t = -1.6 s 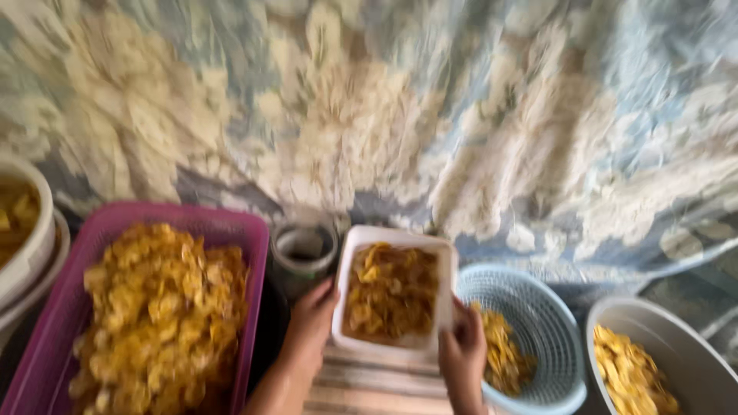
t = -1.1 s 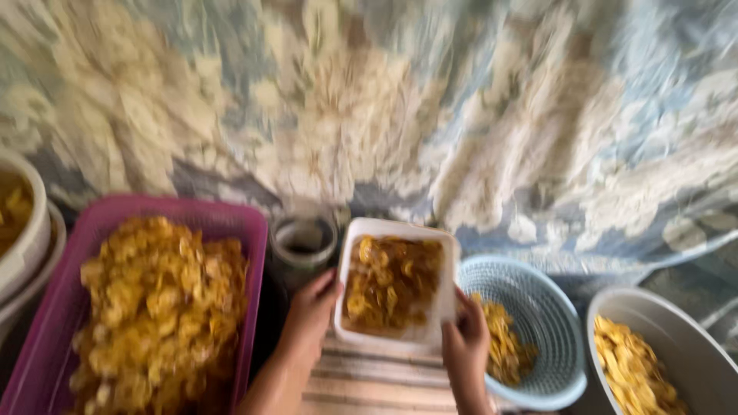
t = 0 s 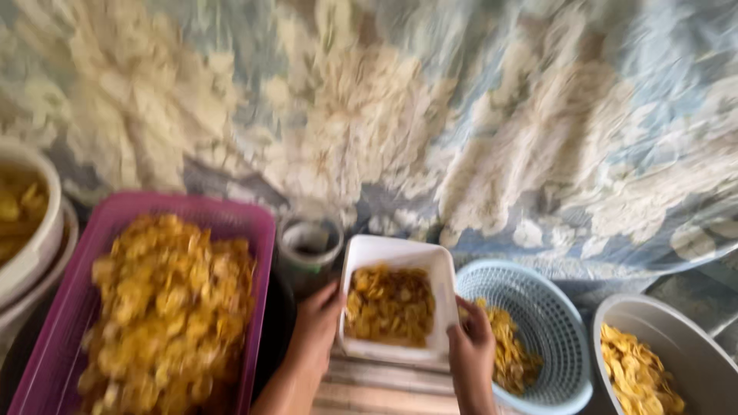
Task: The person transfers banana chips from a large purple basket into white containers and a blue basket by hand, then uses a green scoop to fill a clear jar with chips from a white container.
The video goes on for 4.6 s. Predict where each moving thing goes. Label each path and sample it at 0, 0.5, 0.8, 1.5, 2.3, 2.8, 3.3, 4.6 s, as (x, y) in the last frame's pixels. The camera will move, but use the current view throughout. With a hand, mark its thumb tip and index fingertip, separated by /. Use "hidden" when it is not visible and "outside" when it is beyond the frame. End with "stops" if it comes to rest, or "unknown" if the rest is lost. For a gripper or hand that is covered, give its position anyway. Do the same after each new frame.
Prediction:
right hand: (453, 332)/(456, 304) (450, 331)/(455, 300) (451, 328)/(460, 293) (450, 331)/(454, 303) (454, 326)/(464, 292) (456, 323)/(466, 287) (455, 322)/(466, 290) (456, 328)/(469, 292)

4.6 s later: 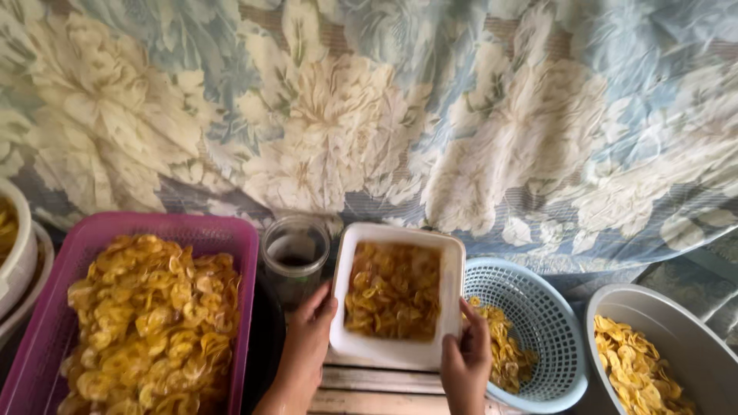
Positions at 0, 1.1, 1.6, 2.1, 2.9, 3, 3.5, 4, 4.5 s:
white square plastic tub: (397, 296) (392, 301) (393, 304) (386, 303) (392, 316) (396, 301) (395, 300) (392, 301) (389, 305)
left hand: (336, 298)/(334, 283) (338, 304)/(341, 293) (339, 306)/(339, 295) (333, 306)/(334, 293) (338, 317)/(339, 303) (337, 307)/(332, 293) stops
right hand: (450, 336)/(462, 299) (445, 338)/(450, 305) (447, 344)/(452, 311) (441, 340)/(445, 308) (448, 347)/(450, 316) (450, 337)/(461, 300) (447, 338)/(462, 301) (446, 342)/(457, 305) (444, 342)/(453, 305)

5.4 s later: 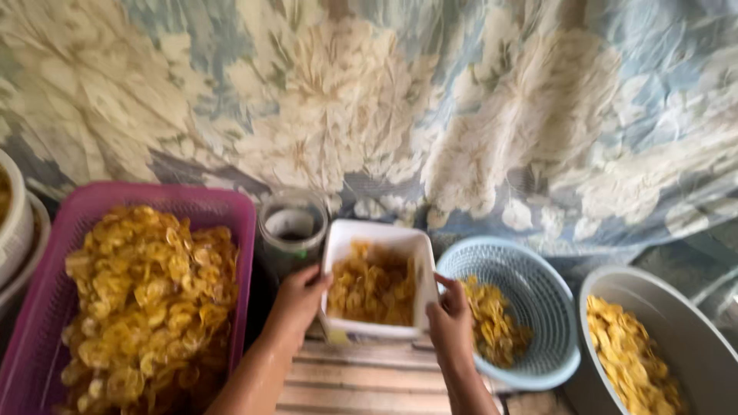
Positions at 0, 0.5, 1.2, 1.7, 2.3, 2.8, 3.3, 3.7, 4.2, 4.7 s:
white square plastic tub: (378, 281) (515, 219) (570, 242) (564, 254) (567, 258) stops
left hand: (333, 277)/(338, 273) (442, 233)/(436, 207) (437, 294)/(432, 282) (436, 292)/(431, 279) stops
right hand: (432, 309)/(434, 278) (575, 252)/(586, 219) (595, 293)/(576, 271) (587, 313)/(567, 289) (600, 309)/(579, 283) (606, 310)/(589, 281) stops

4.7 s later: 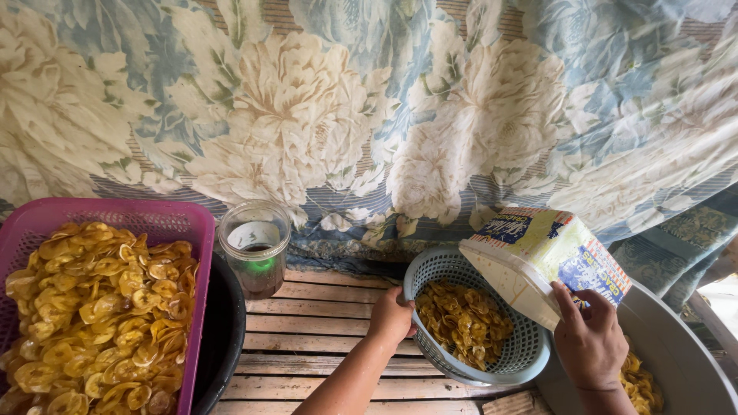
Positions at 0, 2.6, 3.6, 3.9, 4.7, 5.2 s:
white square plastic tub: (544, 263) (345, 302) stops
handful of banana chips: hidden (576, 320) (580, 335) (613, 332) (333, 315) (333, 315)
left hand: (412, 302)/(404, 288) (283, 296)/(276, 276) (295, 304)/(285, 283) stops
right hand: (575, 315)/(556, 286) (562, 335)/(586, 308) (575, 346)/(577, 336) (597, 326)/(598, 312) (431, 273)/(431, 253) (577, 372)/(598, 381)

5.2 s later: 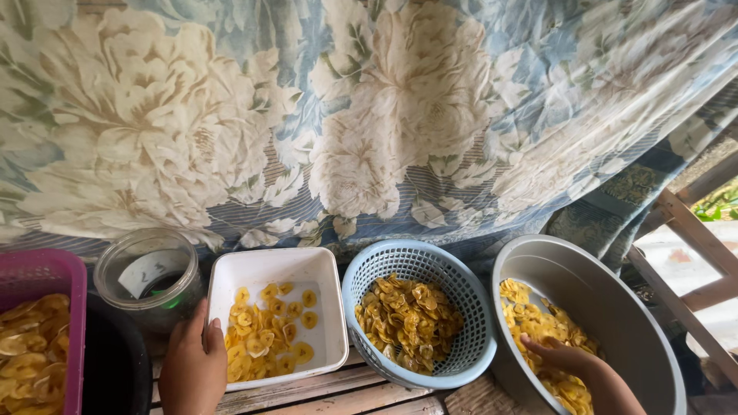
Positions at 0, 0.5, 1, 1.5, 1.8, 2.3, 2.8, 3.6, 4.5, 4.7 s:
handful of banana chips: hidden hidden (527, 325) (561, 325) (549, 278) (254, 335) stops
right hand: (522, 339)/(542, 341) (493, 348)/(503, 316) (515, 331)/(516, 314) (557, 315)/(559, 306) (554, 261)/(542, 254) (276, 287)/(279, 265) (431, 346)/(431, 339) (434, 343)/(437, 338) (308, 298)/(294, 275) (349, 289)/(340, 264)

